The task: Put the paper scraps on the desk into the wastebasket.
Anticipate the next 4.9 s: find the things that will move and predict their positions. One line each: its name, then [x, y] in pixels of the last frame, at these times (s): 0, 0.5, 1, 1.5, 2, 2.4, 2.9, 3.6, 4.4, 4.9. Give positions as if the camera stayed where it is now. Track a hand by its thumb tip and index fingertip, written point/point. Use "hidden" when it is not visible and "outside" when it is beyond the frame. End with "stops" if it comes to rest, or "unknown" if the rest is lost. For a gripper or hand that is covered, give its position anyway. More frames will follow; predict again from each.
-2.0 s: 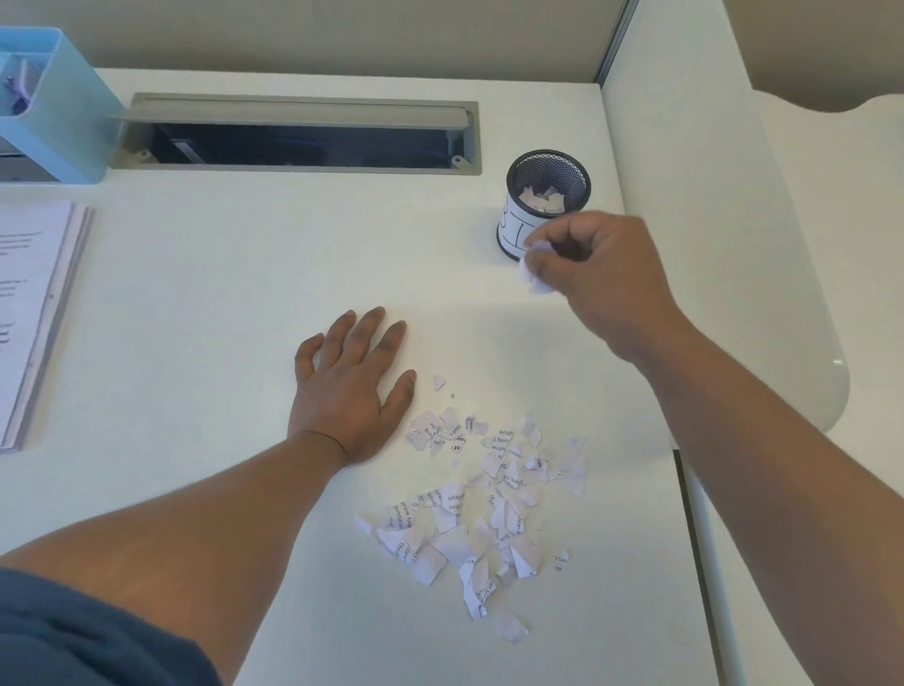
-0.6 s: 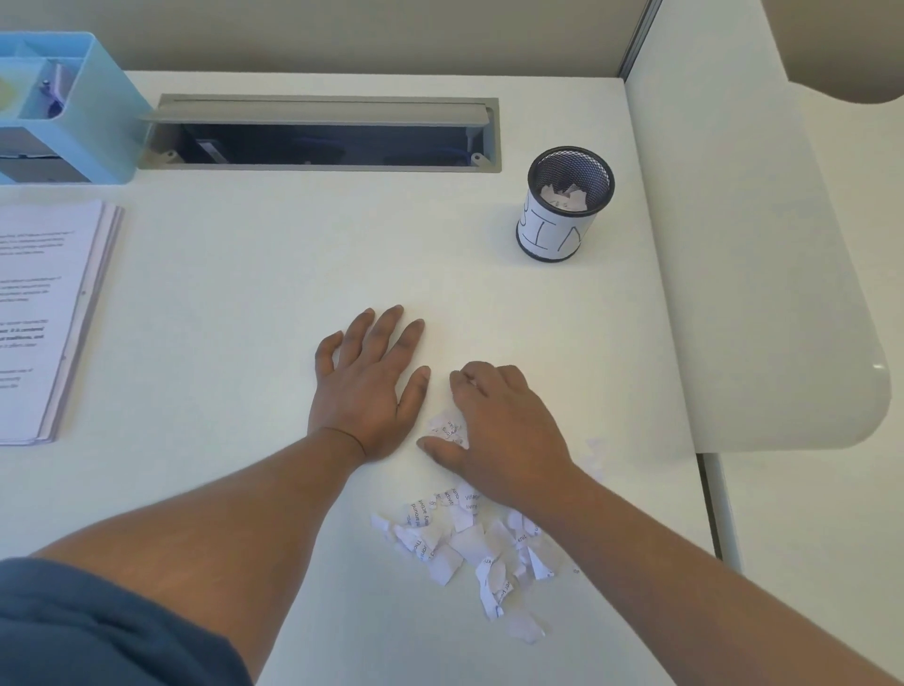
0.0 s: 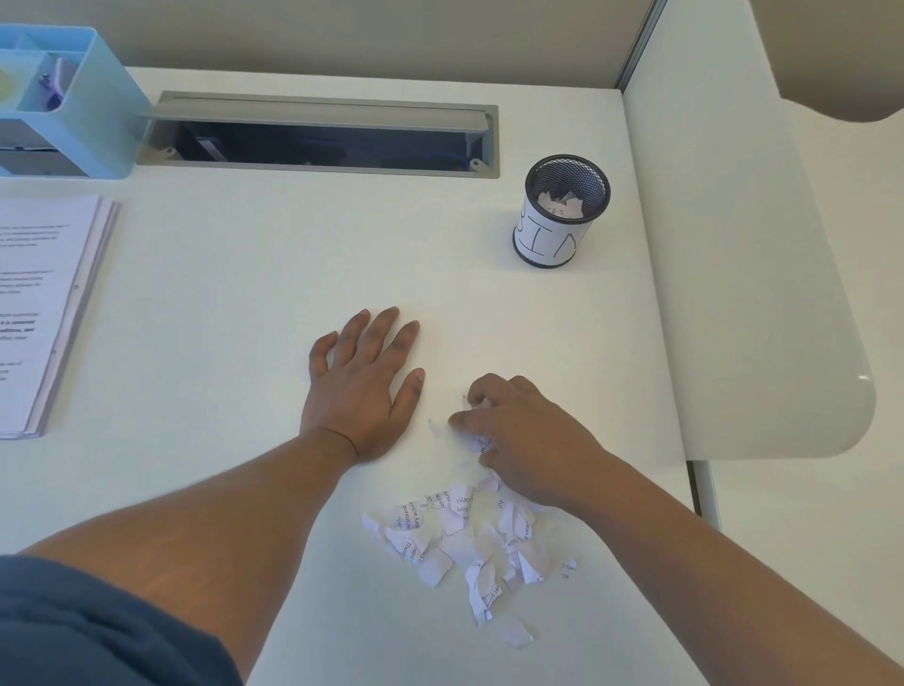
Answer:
bunch of white paper scraps: [480, 441] [483, 426] [554, 213] hidden hidden hidden hidden hidden hidden hidden
right hand: [490, 443]/[455, 428] [494, 422]/[471, 427] [565, 214]/[549, 209] [584, 201]/[555, 188] [480, 402]/[457, 376] [495, 465]/[463, 441] [490, 447]/[457, 416] [482, 475]/[478, 396] [498, 479]/[481, 441] [515, 441]/[499, 451]

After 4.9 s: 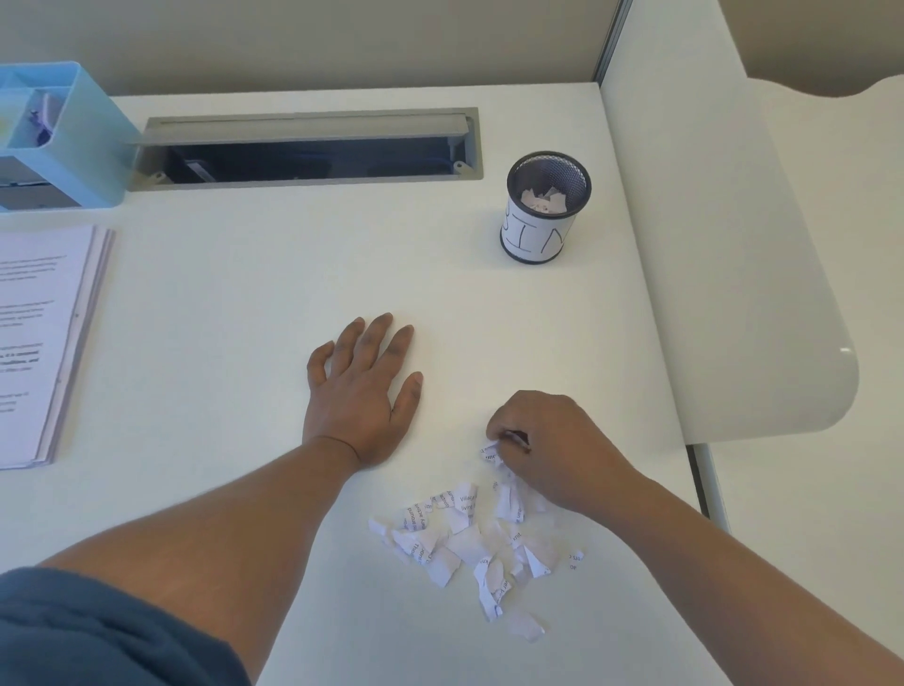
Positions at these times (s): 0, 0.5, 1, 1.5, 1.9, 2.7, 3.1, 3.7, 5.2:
bunch of white paper scraps: [500, 447] [528, 238] hidden hidden hidden hidden hidden hidden hidden
bunch of white paper scraps: hidden [535, 473] [535, 473] [535, 473] [521, 481] [536, 271] hidden hidden hidden
left hand: [409, 374]/[402, 328] [409, 373]/[402, 328] [407, 373]/[402, 329] [409, 374]/[402, 330] [409, 375]/[401, 329] [409, 373]/[402, 329] [409, 373]/[402, 329] [409, 373]/[401, 330] [581, 501]/[572, 443]
right hand: [514, 436]/[499, 447] [542, 225]/[532, 228] [576, 169]/[549, 157] [547, 431]/[531, 393] [523, 487]/[504, 472] [534, 258]/[538, 260] [567, 176]/[543, 164] [594, 358]/[579, 342] [603, 368]/[586, 335]

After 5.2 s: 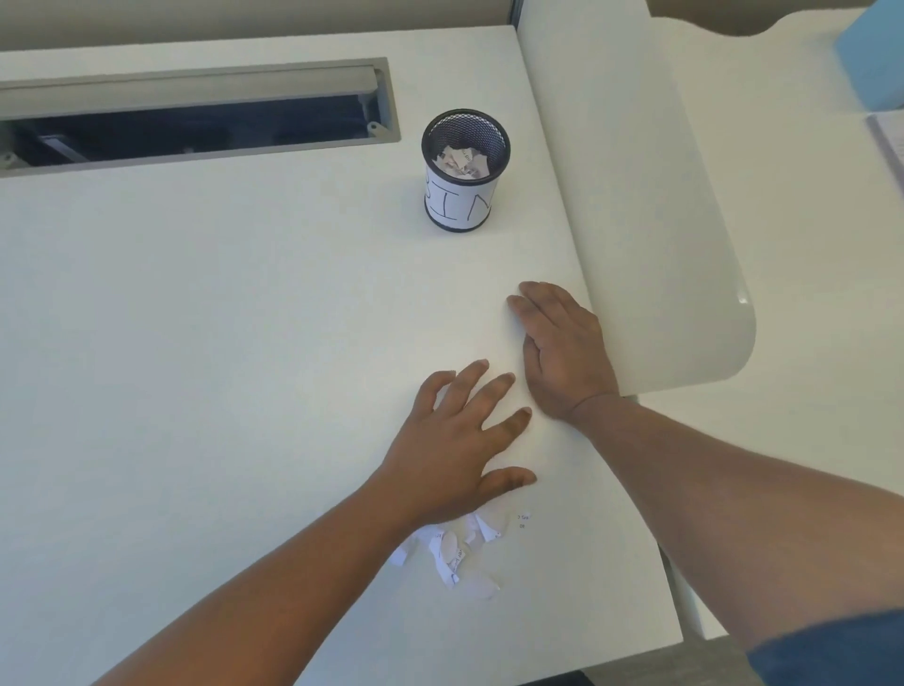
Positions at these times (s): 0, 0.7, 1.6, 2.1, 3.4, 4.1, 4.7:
bunch of white paper scraps: hidden hidden [448, 478] [454, 452] [468, 160] hidden hidden
left hand: [524, 466]/[513, 410] [510, 479]/[500, 427] [458, 487]/[477, 429] [454, 455]/[466, 451] [447, 146]/[468, 146] [455, 145]/[470, 153] [462, 313]/[472, 297]

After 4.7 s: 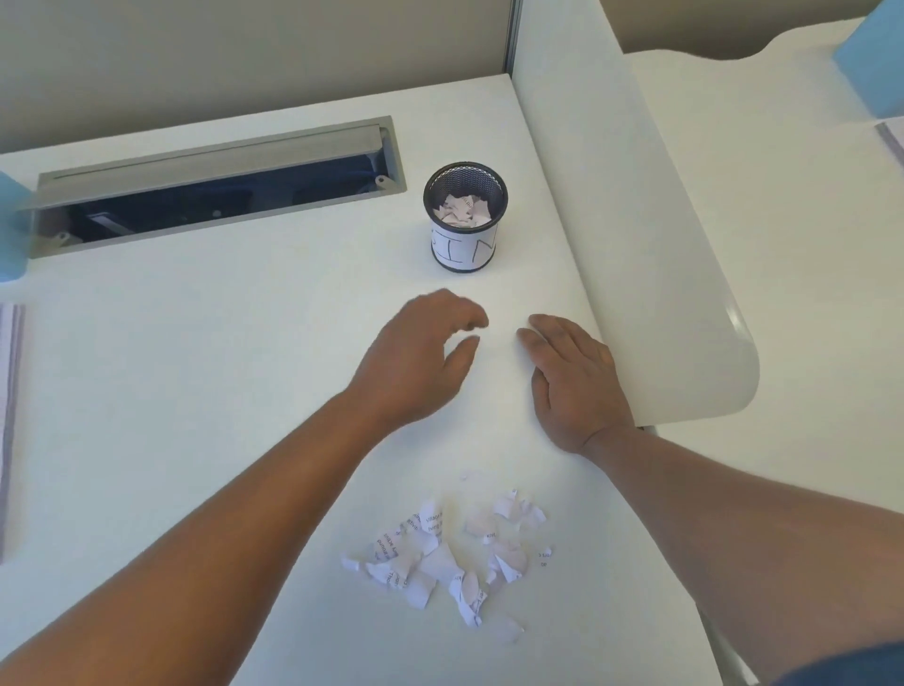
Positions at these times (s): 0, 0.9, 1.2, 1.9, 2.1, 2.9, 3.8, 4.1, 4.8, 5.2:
bunch of white paper scraps: [429, 519] [473, 497] [462, 513] [433, 492] [465, 502] [495, 496] [469, 174] [471, 188] hidden hidden
left hand: [469, 355]/[479, 339] [502, 510]/[500, 471] [479, 579]/[496, 478] [446, 503]/[445, 502] [483, 512]/[483, 517] [496, 506]/[506, 496] [460, 181]/[467, 179] [455, 180]/[466, 179] [416, 450]/[431, 407] [386, 607]/[424, 487]

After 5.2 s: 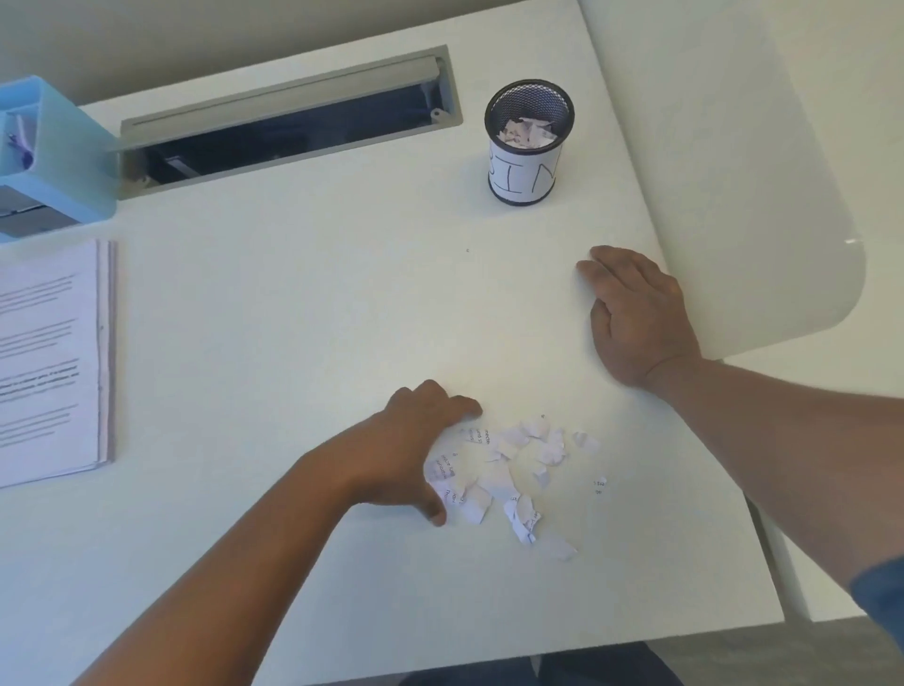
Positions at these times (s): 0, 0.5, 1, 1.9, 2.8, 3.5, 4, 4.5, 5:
bunch of white paper scraps: [444, 475] [466, 444] [479, 332] [536, 111] hidden hidden hidden hidden hidden
tiny paper speck: [468, 250] [468, 250] [468, 250] [468, 250] [465, 253] [465, 249] [514, 95] hidden hidden
left hand: [445, 517]/[481, 413] [472, 452]/[477, 448] [481, 334]/[489, 330] [540, 113]/[542, 88] [461, 255]/[465, 248] [443, 247]/[461, 247] [501, 91]/[511, 97] [514, 79]/[510, 97] [429, 357]/[426, 330]

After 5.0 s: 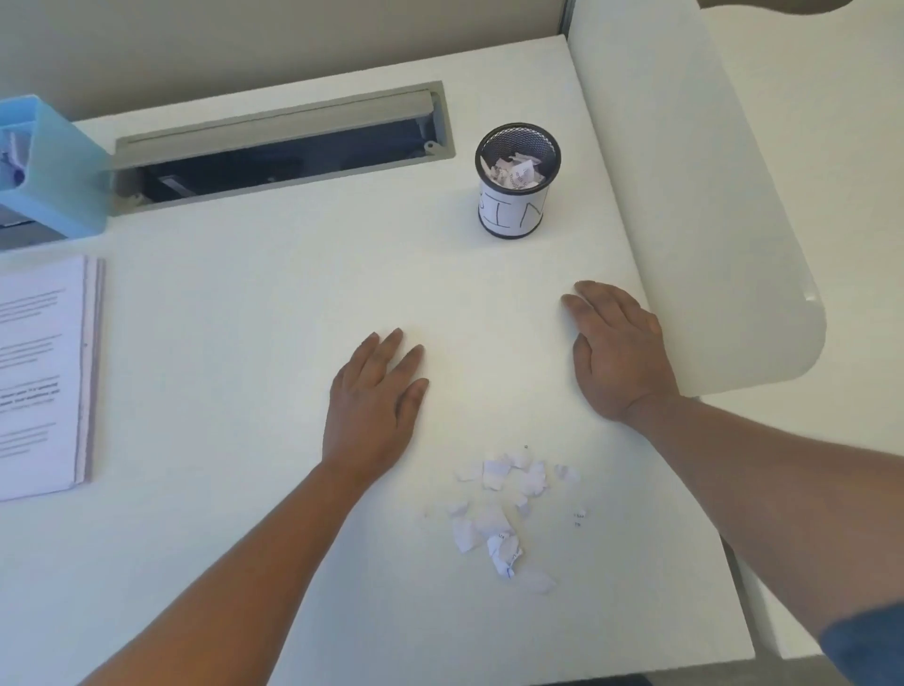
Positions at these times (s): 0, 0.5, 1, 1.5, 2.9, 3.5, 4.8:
bunch of white paper scraps: [530, 477] [530, 477] [530, 477] [494, 471] [527, 336] [510, 152] hidden
left hand: [415, 385]/[413, 357] [403, 409]/[394, 367] stops
right hand: [587, 338]/[570, 305] [590, 338]/[573, 316] [434, 545]/[421, 542] [520, 471]/[490, 472] [529, 335]/[523, 341] [525, 152]/[507, 146] [567, 511]/[544, 474]

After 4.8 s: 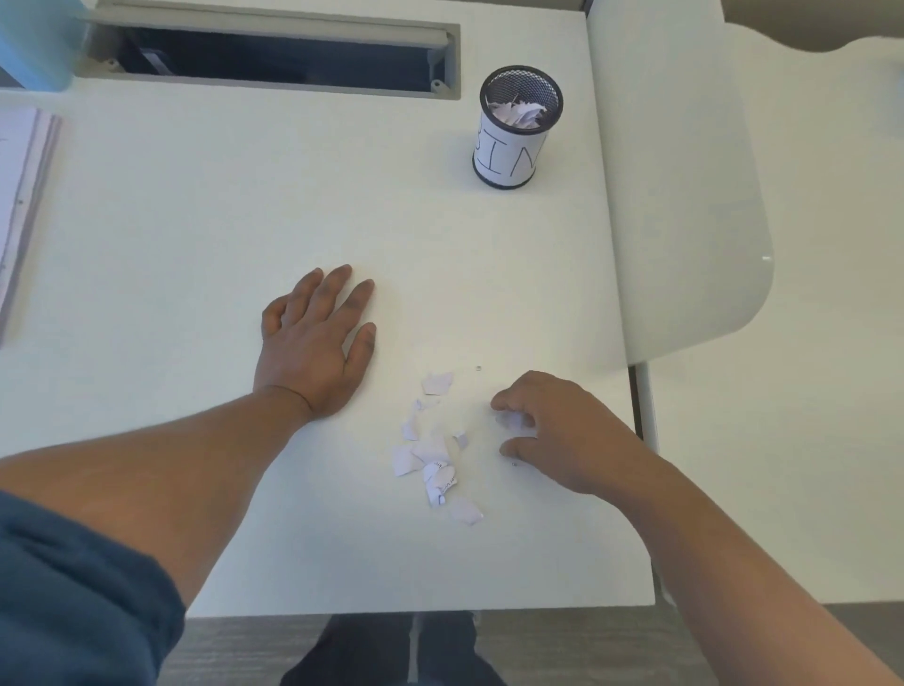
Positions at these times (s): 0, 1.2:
small white paper scraps: [516, 421] [439, 382]
right hand: [508, 446]/[492, 411] [462, 384]/[452, 395]

